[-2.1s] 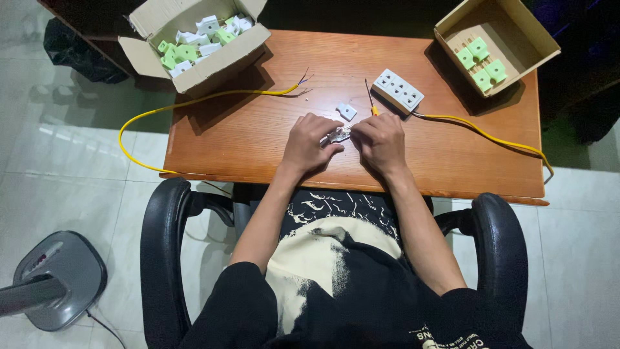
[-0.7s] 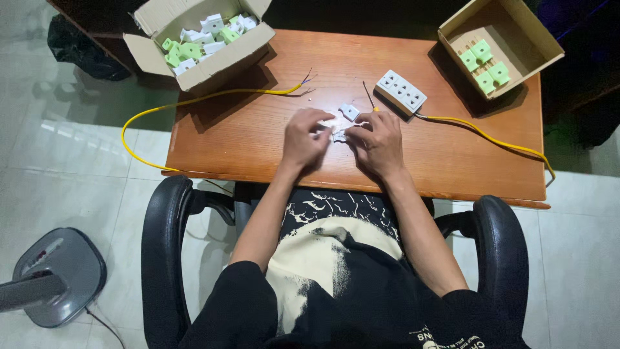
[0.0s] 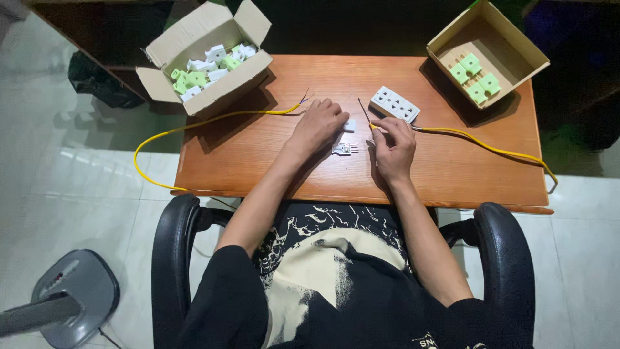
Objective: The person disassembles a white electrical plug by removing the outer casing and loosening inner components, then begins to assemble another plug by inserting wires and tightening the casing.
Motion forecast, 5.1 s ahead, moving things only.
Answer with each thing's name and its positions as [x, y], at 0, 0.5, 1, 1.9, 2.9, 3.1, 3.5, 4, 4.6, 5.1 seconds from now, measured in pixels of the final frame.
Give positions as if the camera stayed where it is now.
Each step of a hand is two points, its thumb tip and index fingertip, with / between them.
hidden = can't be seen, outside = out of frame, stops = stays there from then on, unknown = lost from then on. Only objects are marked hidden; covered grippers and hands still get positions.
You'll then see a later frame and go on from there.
white plug body with metal prongs: [343, 149] [344, 148] [344, 152] [344, 148] [354, 138] [353, 138] [353, 138] [350, 141] [359, 135] [358, 136]
white plug cover: [349, 125] [344, 145] [344, 149] [344, 145] [354, 138] [353, 137] [353, 137] [350, 140] [360, 135] [358, 135]
left hand: [344, 123]/[346, 118] [335, 152]/[339, 144] [333, 156]/[338, 147] [344, 157]/[339, 138] [347, 141]/[345, 142] [351, 142]/[346, 142] [354, 144]/[347, 141] [350, 143]/[341, 137] [308, 124]/[307, 116] [309, 111]/[302, 112]
right hand: [373, 129]/[370, 121] [373, 129]/[370, 123] [370, 130]/[367, 125] [346, 151]/[351, 131] [352, 137]/[358, 135] [351, 141]/[358, 138] [352, 139]/[355, 138] [349, 142]/[351, 139] [358, 138]/[357, 126] [356, 140]/[355, 127]

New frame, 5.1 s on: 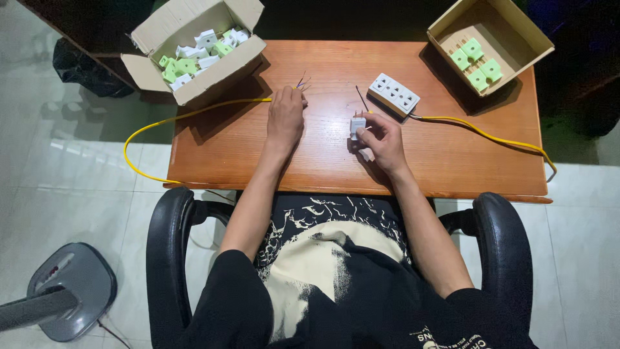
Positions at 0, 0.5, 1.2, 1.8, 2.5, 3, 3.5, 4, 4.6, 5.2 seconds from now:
white plug body with metal prongs: [357, 126] [355, 125] [353, 126] [350, 128] [348, 126] [347, 127] [342, 122] [327, 114] stops
white plug cover: [358, 126] [357, 125] [353, 128] [350, 130] [348, 128] [347, 129] [343, 123] [328, 115] stops
yellow and red screwdriver: [367, 109] [367, 109] [367, 109] [367, 109] [367, 109] [367, 109] [368, 111] [365, 123] [356, 125] [356, 130]
left hand: [307, 100]/[300, 102] [348, 121]/[351, 121] [357, 137]/[353, 123] [350, 140]/[349, 124] [350, 137]/[347, 125] [350, 137]/[347, 124] [345, 132]/[340, 122] [333, 124]/[323, 114] stops
right hand: [356, 131]/[355, 117] [355, 128]/[357, 111] [350, 132]/[352, 115] [349, 135]/[353, 119] [348, 134]/[352, 121] [349, 134]/[353, 123] [360, 121]/[361, 115] [373, 128]/[369, 122] [364, 124]/[355, 120] [363, 134]/[365, 112]

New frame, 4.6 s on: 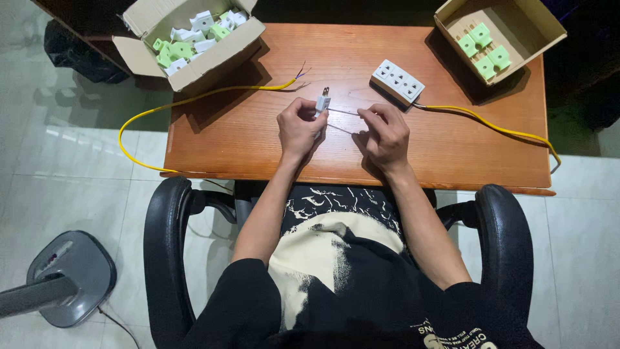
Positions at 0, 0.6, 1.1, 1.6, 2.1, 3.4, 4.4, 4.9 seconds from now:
right hand: [366, 114]/[356, 109] [365, 124]/[367, 101] [353, 124]/[371, 115] [354, 120]/[370, 119] [364, 115]/[375, 102] [362, 114]/[374, 116] stops

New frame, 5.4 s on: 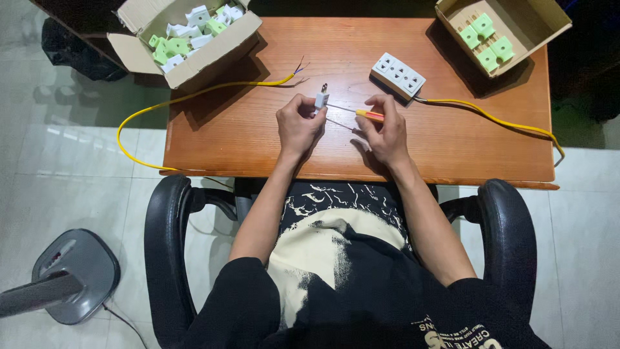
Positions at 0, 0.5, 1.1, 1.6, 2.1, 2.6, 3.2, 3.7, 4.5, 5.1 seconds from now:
white plug body with metal prongs: [321, 101] [319, 99] [321, 100] [320, 100] [312, 90] [328, 100] [396, 19] [452, 28] [523, 41] [523, 41]
white plug cover: [323, 102] [321, 100] [322, 101] [321, 101] [312, 91] [328, 101] [396, 20] [452, 29] [523, 41] [523, 41]
yellow and red screwdriver: [356, 112] [354, 113] [355, 114] [354, 116] [351, 82] [345, 73] stops
left hand: [325, 110]/[317, 102] [323, 109]/[314, 101] [325, 110]/[317, 102] [325, 109]/[316, 101] [315, 101]/[303, 80] [330, 111]/[317, 80] [327, 109]/[318, 85] [327, 110]/[320, 87] [327, 110]/[322, 90] [250, 58]/[247, 46]
right hand: [355, 115]/[368, 104] [352, 118]/[366, 112] [354, 115]/[370, 117] [352, 117]/[364, 120] [352, 96]/[354, 90] [342, 91]/[344, 85] [408, 32]/[399, 20] [516, 26]/[517, 20] outside [403, 110]/[397, 97]

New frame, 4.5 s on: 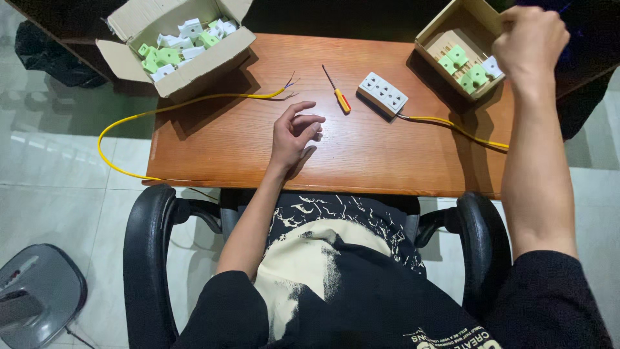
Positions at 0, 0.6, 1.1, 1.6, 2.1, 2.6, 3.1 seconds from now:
yellow and red screwdriver: [336, 90] [336, 90] [336, 90] [336, 90] [336, 90] [342, 122] [353, 115]
green plug: hidden hidden hidden [269, 83] [323, 106] [317, 101] [321, 106]
left hand: [319, 125]/[314, 105] [247, 72]/[245, 61] [161, 53]/[159, 43] [273, 80]/[277, 75] [323, 114]/[326, 98] [319, 111]/[322, 104] [323, 115]/[319, 109]
right hand: [513, 35]/[500, 15] [390, 127]/[384, 115] [358, 158]/[346, 133] [345, 149]/[340, 112] [342, 138]/[334, 106] [349, 138]/[351, 127] [360, 117]/[360, 113]

